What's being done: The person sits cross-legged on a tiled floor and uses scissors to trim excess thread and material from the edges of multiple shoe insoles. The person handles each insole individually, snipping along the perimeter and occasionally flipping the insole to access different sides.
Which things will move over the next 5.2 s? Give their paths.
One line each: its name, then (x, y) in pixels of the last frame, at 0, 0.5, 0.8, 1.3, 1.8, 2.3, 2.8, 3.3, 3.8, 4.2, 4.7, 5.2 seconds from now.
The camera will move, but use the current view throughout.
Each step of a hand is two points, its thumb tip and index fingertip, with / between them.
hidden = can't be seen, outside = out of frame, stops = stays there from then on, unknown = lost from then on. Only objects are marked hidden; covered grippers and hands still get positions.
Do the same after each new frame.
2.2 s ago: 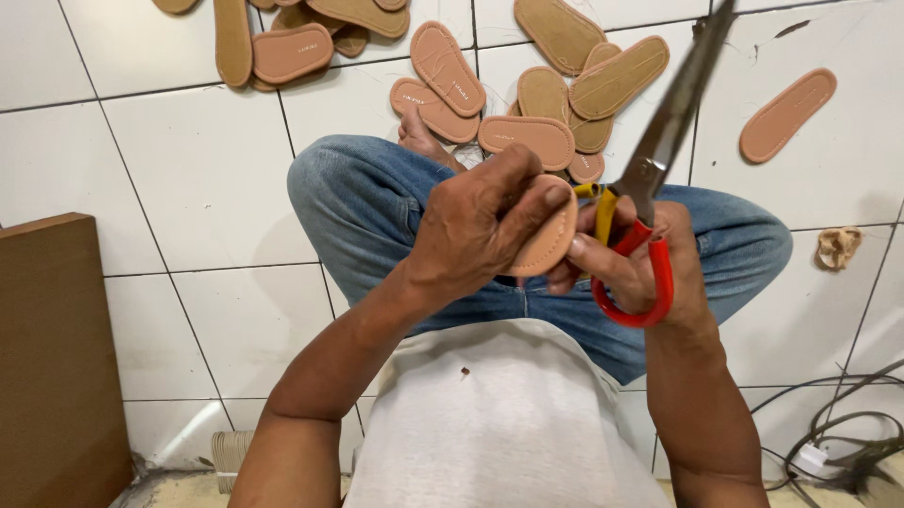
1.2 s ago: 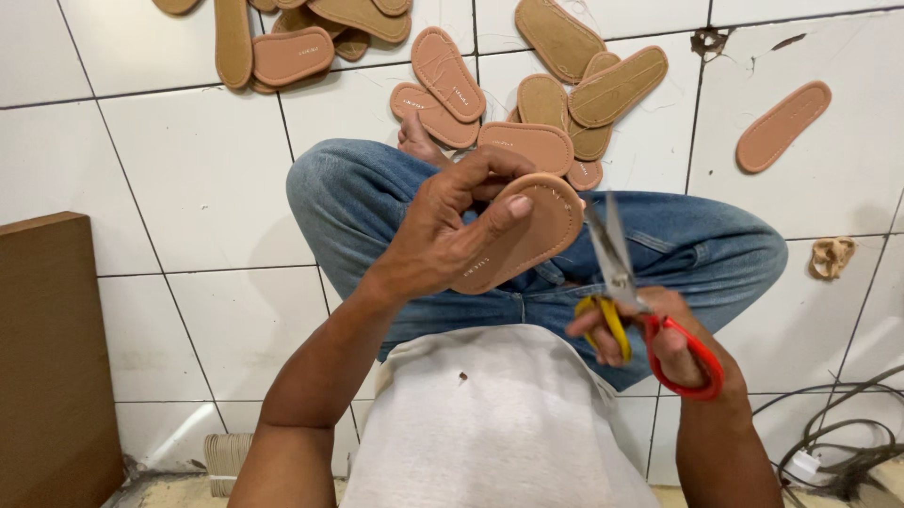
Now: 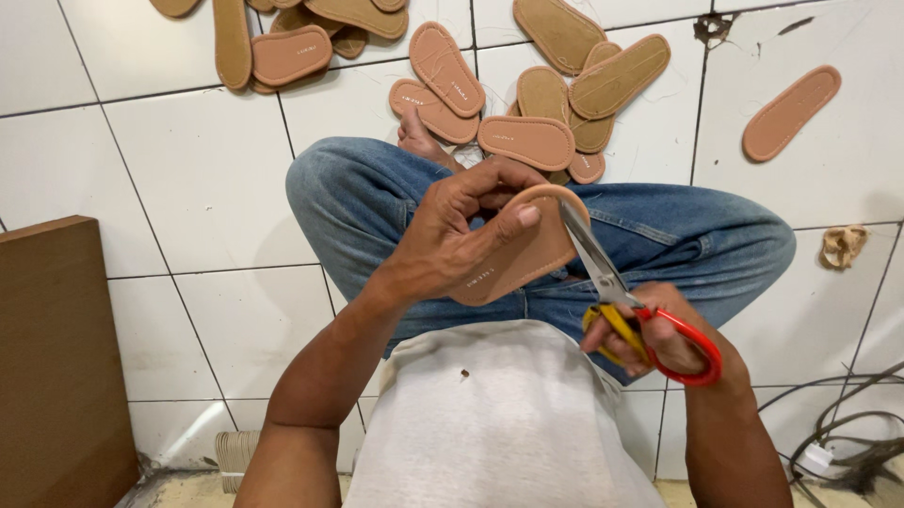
scissors with red and yellow handles: (612, 291) (676, 151) (726, 166) (684, 172) (633, 267) (703, 202) (665, 223) (652, 243) (675, 228) (649, 266) (635, 269) (641, 302)
pink and tan insole: (520, 246) (552, 217) (560, 196) (517, 154) (514, 185) (703, 12) outside outside (610, 46) (596, 170) (595, 193) (590, 196)
pink fabric strap piece: (571, 226) (559, 239) (553, 246) (514, 193) (500, 230) (508, 228) (514, 30) (506, 39) stops
left hand: (532, 214)/(545, 194) (571, 266)/(544, 148) (539, 223)/(562, 198) (475, 170)/(512, 152) (486, 202)/(510, 198) (505, 199)/(543, 190) (541, 85)/(534, 45) (570, 27)/outside (559, 27)/(574, 2) (545, 154)/(573, 112) (573, 178)/(576, 141) (532, 144)/(566, 142)
right hand: (670, 321)/(593, 341) (589, 204)/(586, 201) (634, 192)/(634, 171) (611, 215)/(607, 195) (743, 287)/(608, 336) (737, 269)/(633, 255) (652, 248)/(621, 256) (637, 258)/(612, 273) (760, 266)/(627, 288) (754, 306)/(619, 337) (660, 325)/(609, 319) (733, 351)/(602, 355)

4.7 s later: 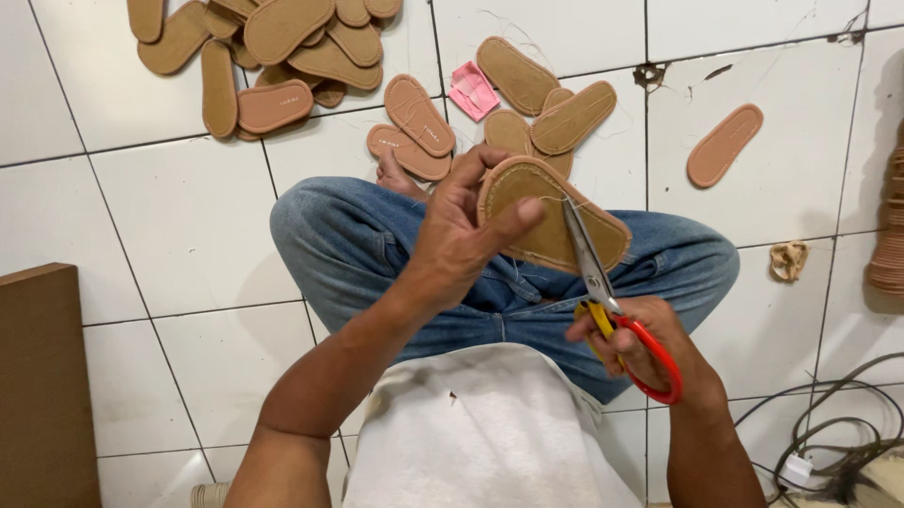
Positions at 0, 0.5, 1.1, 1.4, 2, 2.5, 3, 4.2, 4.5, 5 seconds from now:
scissors with red and yellow handles: (599, 288) (605, 317) (640, 269) (650, 207) (567, 280) (587, 218) (635, 189) (674, 236) (684, 207) (671, 206)
pink and tan insole: (551, 219) (547, 222) (553, 187) (566, 176) (528, 111) (539, 149) (520, 173) (577, 150) (548, 100) (323, 16)
left hand: (530, 206)/(533, 175) (493, 178)/(523, 175) (485, 167)/(501, 148) (527, 215)/(533, 176) (495, 167)/(503, 141) (496, 196)/(506, 172) (469, 192)/(474, 158) (590, 156)/(626, 126) (540, 96)/(544, 83) (417, 83)/(382, 64)
right hand: (623, 337)/(581, 337) (687, 356)/(576, 372) (584, 293)/(585, 279) (571, 228)/(576, 226) (578, 341)/(528, 309) (609, 241)/(590, 248) (638, 207)/(585, 228) (651, 240)/(632, 253) (660, 226)/(640, 239) (644, 224)/(633, 238)

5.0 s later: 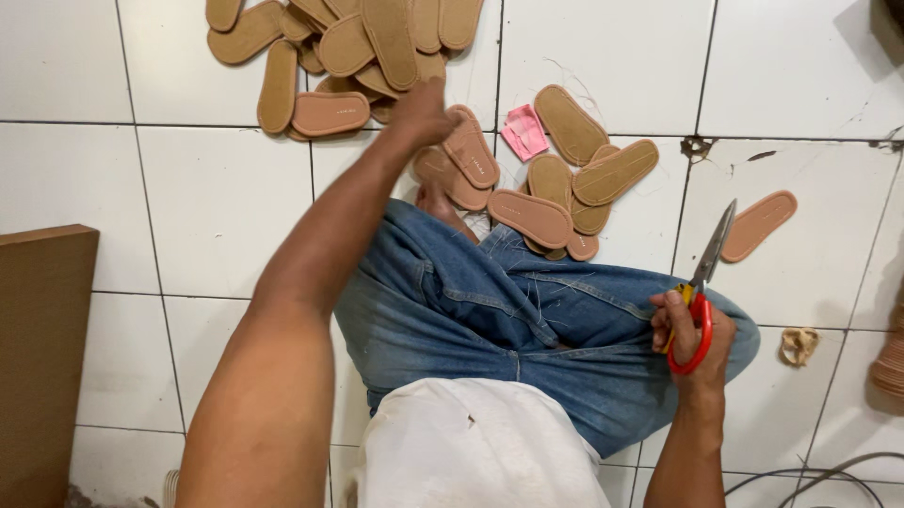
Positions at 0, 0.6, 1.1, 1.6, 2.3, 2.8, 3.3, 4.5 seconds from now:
scissors with red and yellow handles: (701, 279) (685, 283) (680, 286) (657, 185) (762, 189) (711, 184) (606, 289) (592, 287)
pink and tan insole: (470, 145) (470, 145) (488, 167) (615, 193) (631, 269) (653, 196) (588, 151) (589, 170)
pink and tan insole: (451, 178) (451, 178) (451, 178) (680, 88) hidden hidden (503, 233) (520, 268)
left hand: (471, 116)/(440, 91) (466, 144)/(462, 99) (506, 167)/(525, 152) (564, 200)/(598, 177) (563, 129)/(614, 161) (594, 162)/(615, 180) (542, 133)/(567, 150) (546, 159)/(571, 171)
right hand: (671, 292)/(657, 302) (658, 292)/(644, 303) (652, 293)/(640, 303) (629, 207)/(597, 212) (686, 224)/(678, 211) (651, 220)/(660, 199) (669, 334)/(570, 338) (651, 319)/(580, 350)

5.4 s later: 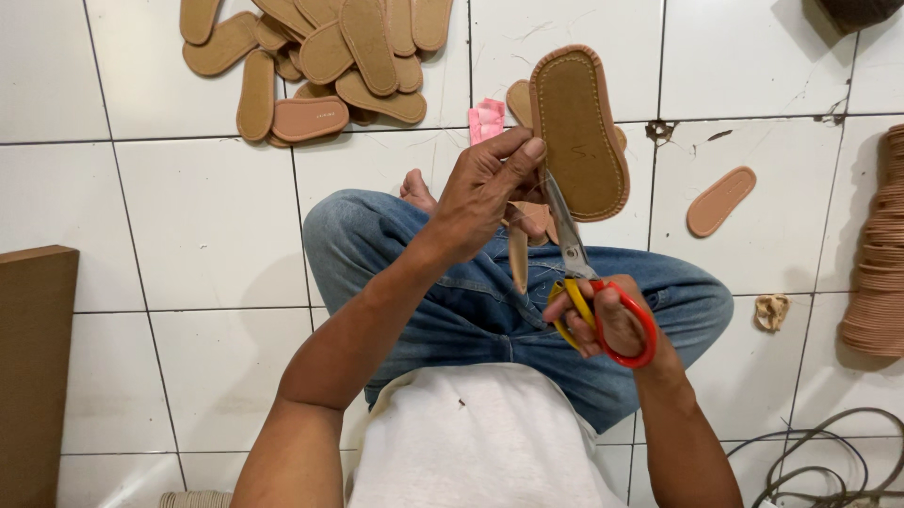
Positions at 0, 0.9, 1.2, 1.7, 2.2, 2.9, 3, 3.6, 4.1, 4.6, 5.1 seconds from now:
scissors with red and yellow handles: (575, 260) (624, 221) (626, 278) (616, 263) (629, 266) (632, 266) (631, 266) (638, 244) (534, 216) (524, 208) (592, 193)
pink and tan insole: (579, 133) (550, 182) (516, 165) (527, 171) (533, 192) (540, 195) (540, 194) (500, 181) (486, 173) (354, 65) (354, 65)
pink and tan insole: (518, 254) (520, 243) (520, 240) (518, 242) hidden hidden hidden (523, 220) (510, 215) (496, 220) (479, 185)
left hand: (533, 143)/(559, 156) (540, 192)/(554, 169) (505, 167)/(515, 139) (522, 172)/(528, 147) (524, 187)/(526, 164) (536, 182)/(545, 161) (539, 178)/(547, 159) (482, 161)/(513, 160) (461, 144)/(481, 161) (418, 129)/(424, 112) (504, 213)/(491, 185)
right hand: (616, 289)/(554, 318) (621, 247)/(577, 271) (587, 314)/(641, 283) (587, 298)/(657, 289) (606, 305)/(669, 278) (616, 301)/(680, 264) (623, 302)/(681, 262) (606, 273)/(624, 265) (506, 245)/(522, 229) (512, 232)/(532, 229) (551, 226)/(556, 233)

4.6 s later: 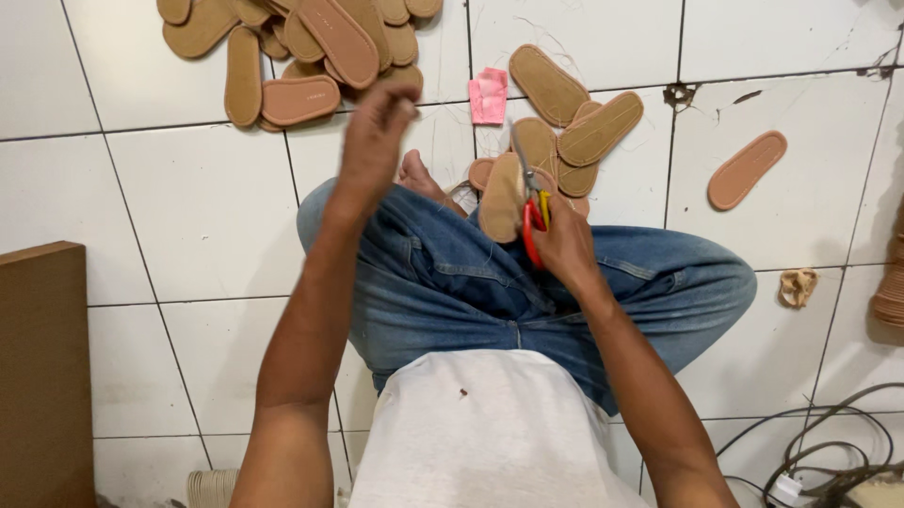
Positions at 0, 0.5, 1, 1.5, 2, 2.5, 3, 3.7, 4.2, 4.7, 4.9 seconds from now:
scissors with red and yellow handles: (531, 183) (602, 167) (612, 173) (694, 163) (589, 276) (581, 284) (583, 280) (574, 279) (579, 281) (706, 185) (681, 185)
pink and tan insole: (501, 198) (483, 160) (506, 144) (546, 182) (568, 159) (573, 182) (578, 187) (590, 183) (595, 179) (592, 189) (581, 205)
left hand: (414, 105)/(420, 86) (510, 189)/(496, 160) (494, 165)/(484, 147) (488, 165)/(508, 159) (479, 143)/(513, 150) (493, 154)/(525, 156) (498, 160)/(530, 167) (498, 173)/(527, 175) (498, 170)/(531, 169) (523, 214)/(542, 180) (531, 227)/(545, 223)
right hand: (519, 210)/(540, 206) (559, 203)/(565, 211) (574, 214)/(576, 213) (625, 202)/(622, 191) (664, 311)/(560, 324) (656, 313)/(569, 344) (650, 306)/(569, 346) (649, 303)/(561, 346) (639, 317)/(565, 338) (635, 225)/(622, 238) (639, 232)/(625, 256)

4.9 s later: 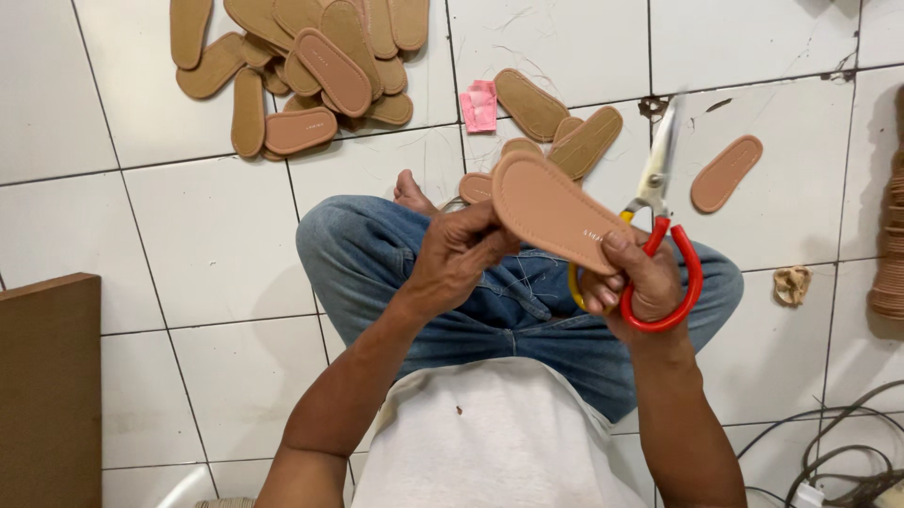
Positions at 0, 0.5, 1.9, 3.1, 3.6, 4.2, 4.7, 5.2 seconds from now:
scissors with red and yellow handles: (653, 188) (594, 213) (623, 292) (590, 236) (566, 250) (513, 171) (590, 154) (642, 204)
pink and tan insole: (561, 212) (552, 224) (518, 248) (528, 225) (484, 213) (351, 66) stops
pink and tan insole: (487, 190) (487, 190) (487, 190) (487, 190) (487, 190) (488, 194) (537, 221) (537, 226)
tan insole: (585, 143) (585, 143) (585, 143) (585, 143) (585, 143) (585, 143) (561, 145) hidden
tan insole: (531, 104) (531, 104) (531, 104) (531, 104) (531, 104) (531, 104) (531, 104) (464, 122)
tan insole: (520, 150) (520, 150) (520, 150) (520, 150) (520, 150) (520, 150) (541, 175) hidden
left hand: (515, 234)/(528, 231) (527, 266)/(533, 257) (489, 226)/(494, 244) (510, 198)/(517, 210) (453, 191)/(461, 203) (393, 162)/(391, 141) (529, 220)/(537, 195) (481, 173)/(498, 160)
right hand: (618, 235)/(608, 259) (604, 256)/(587, 265) (697, 309)/(607, 349) (547, 267)/(552, 262) (602, 268)/(553, 315) (508, 202)/(538, 171) (546, 205)/(568, 180) (576, 244)/(603, 234)

